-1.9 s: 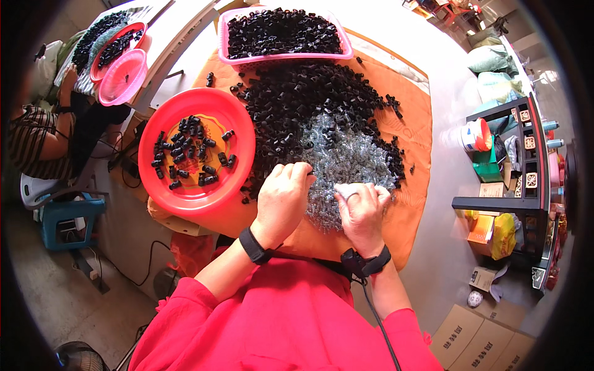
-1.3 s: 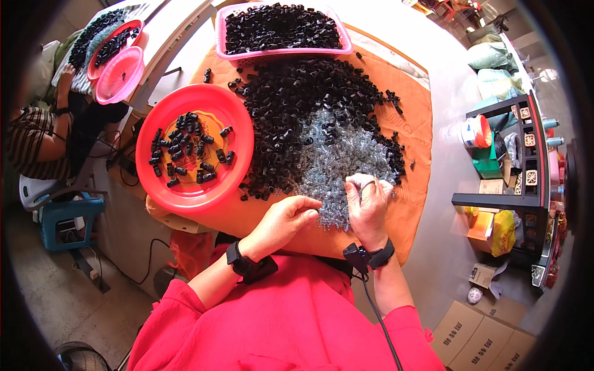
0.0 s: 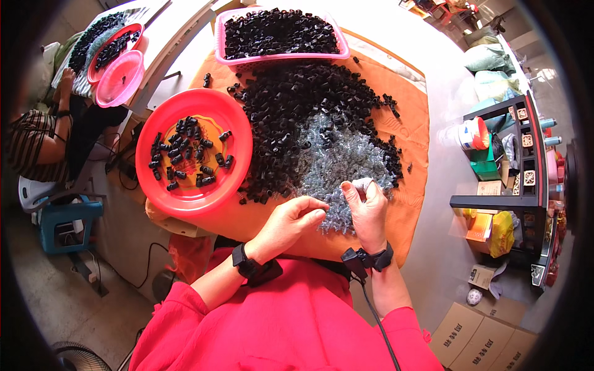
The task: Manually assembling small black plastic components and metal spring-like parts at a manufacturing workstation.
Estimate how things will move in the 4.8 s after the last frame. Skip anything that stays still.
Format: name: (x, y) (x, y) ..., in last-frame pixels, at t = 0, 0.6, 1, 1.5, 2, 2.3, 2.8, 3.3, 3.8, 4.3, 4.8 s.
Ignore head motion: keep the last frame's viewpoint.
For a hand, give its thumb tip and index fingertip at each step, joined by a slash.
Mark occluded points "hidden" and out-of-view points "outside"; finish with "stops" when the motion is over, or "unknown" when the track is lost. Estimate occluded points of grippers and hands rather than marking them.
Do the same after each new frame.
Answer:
small black plastic tube body: hidden hidden hidden hidden hidden (321, 210) (321, 210) (320, 209) (299, 239) (283, 225) (284, 222)
left hand: (321, 213)/(326, 209) (331, 211)/(330, 202) (327, 204)/(329, 202) (320, 215)/(325, 211) (322, 213)/(330, 207) (316, 212)/(325, 204) (319, 213)/(323, 203) (320, 214)/(319, 206) (297, 243)/(297, 234) (284, 232)/(287, 223) (285, 227)/(289, 219)
right hand: (343, 185)/(350, 190) (332, 194)/(340, 198) (349, 188)/(351, 184) (342, 193)/(346, 188) (334, 203)/(339, 202) (334, 205)/(340, 203) (329, 206)/(335, 204) (325, 212)/(326, 206) (318, 203)/(310, 182) (279, 182)/(268, 158) (300, 213)/(286, 197)

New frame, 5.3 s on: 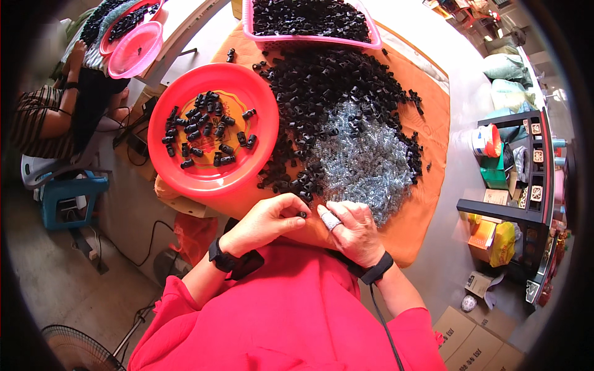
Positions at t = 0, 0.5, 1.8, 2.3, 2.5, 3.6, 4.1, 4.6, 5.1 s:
small black plastic tube body: (303, 214) (299, 215) (300, 222) (296, 219) (297, 219) (329, 215) (338, 217) (335, 226) (319, 219)
left hand: (304, 221)/(307, 215) (299, 221)/(303, 214) (302, 226)/(306, 219) (298, 225)/(302, 218) (299, 225)/(302, 218) (328, 223)/(333, 210) (339, 224)/(340, 213) (334, 212)/(336, 217) (328, 223)/(331, 231)
right hand: (334, 224)/(327, 207) (348, 205)/(343, 190) (329, 201)/(329, 190) (319, 199)/(319, 191) (321, 198)/(320, 191) (341, 208)/(346, 204) (344, 213)/(349, 211) (332, 232)/(343, 210) (326, 238)/(338, 220)

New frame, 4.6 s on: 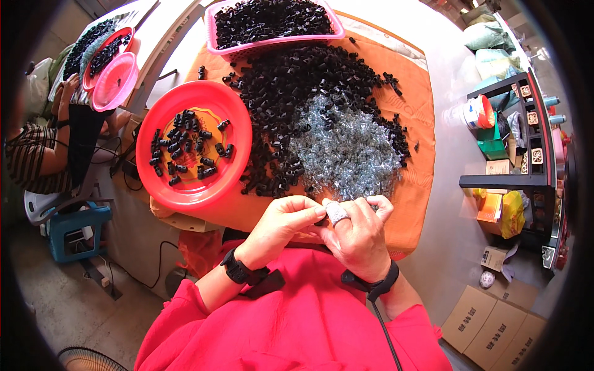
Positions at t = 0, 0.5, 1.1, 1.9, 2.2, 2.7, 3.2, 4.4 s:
small black plastic tube body: (322, 221) (305, 215) (284, 209) (297, 206) (302, 205) (304, 210) (305, 214) (310, 216)
left hand: (319, 207)/(323, 211) (315, 218)/(320, 226) (288, 191)/(295, 190) (304, 187)/(305, 192) (298, 198)/(305, 200) (304, 217)/(308, 218) (304, 213)/(309, 214) (301, 208)/(311, 203)
right hand: (321, 228)/(327, 203) (316, 234)/(324, 215) (345, 182)/(346, 164) (354, 173)/(356, 173) (346, 181)/(353, 173) (341, 192)/(335, 178) (336, 187)/(335, 176) (323, 212)/(319, 203)

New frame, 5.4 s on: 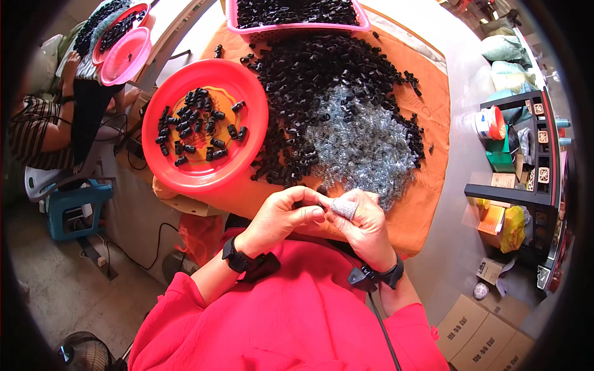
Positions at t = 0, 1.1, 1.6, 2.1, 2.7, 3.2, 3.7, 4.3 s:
small black plastic tube body: (324, 210) (309, 229) (309, 227) (327, 204) (330, 201) stops
left hand: (321, 212)/(326, 203) (309, 236)/(310, 229) (309, 233)/(310, 227) (325, 208)/(330, 204) (328, 205)/(331, 199) (331, 207)/(333, 200) (332, 207)/(334, 205) (328, 202)/(331, 204)
right hand: (332, 213)/(327, 202) (328, 195)/(329, 185) (322, 196)/(318, 187) (360, 187)/(357, 182) (344, 198)/(343, 190) (337, 200)/(335, 191) stops

